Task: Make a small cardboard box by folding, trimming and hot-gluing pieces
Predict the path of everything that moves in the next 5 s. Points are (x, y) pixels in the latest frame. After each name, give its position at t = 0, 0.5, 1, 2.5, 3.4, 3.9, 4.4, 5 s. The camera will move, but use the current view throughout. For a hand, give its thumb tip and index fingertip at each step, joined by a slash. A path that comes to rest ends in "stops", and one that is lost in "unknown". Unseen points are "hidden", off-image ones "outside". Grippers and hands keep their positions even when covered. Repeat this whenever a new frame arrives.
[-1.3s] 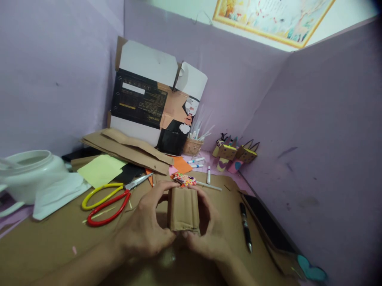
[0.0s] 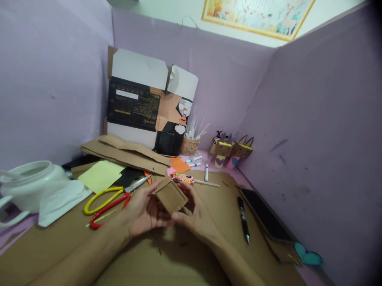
small brown cardboard box: (172, 197) (180, 187) (165, 197) (163, 195) (163, 196) (163, 196) (161, 193) (161, 190)
floral-patterned hot glue gun: (186, 180) (186, 180) (185, 187) (184, 193) (184, 194) (184, 193) (186, 193) (190, 188)
left hand: (163, 182)/(177, 191) (164, 181)/(172, 187) (167, 189)/(165, 184) (164, 189)/(153, 174) (163, 190)/(152, 174) (163, 188)/(152, 174) (160, 185)/(149, 174) (159, 184)/(150, 172)
right hand: (171, 217)/(178, 184) (182, 196)/(182, 185) (191, 183)/(192, 187) (188, 206)/(185, 197) (188, 208)/(186, 202) (188, 207)/(187, 204) (190, 207)/(189, 205) (193, 201)/(193, 198)

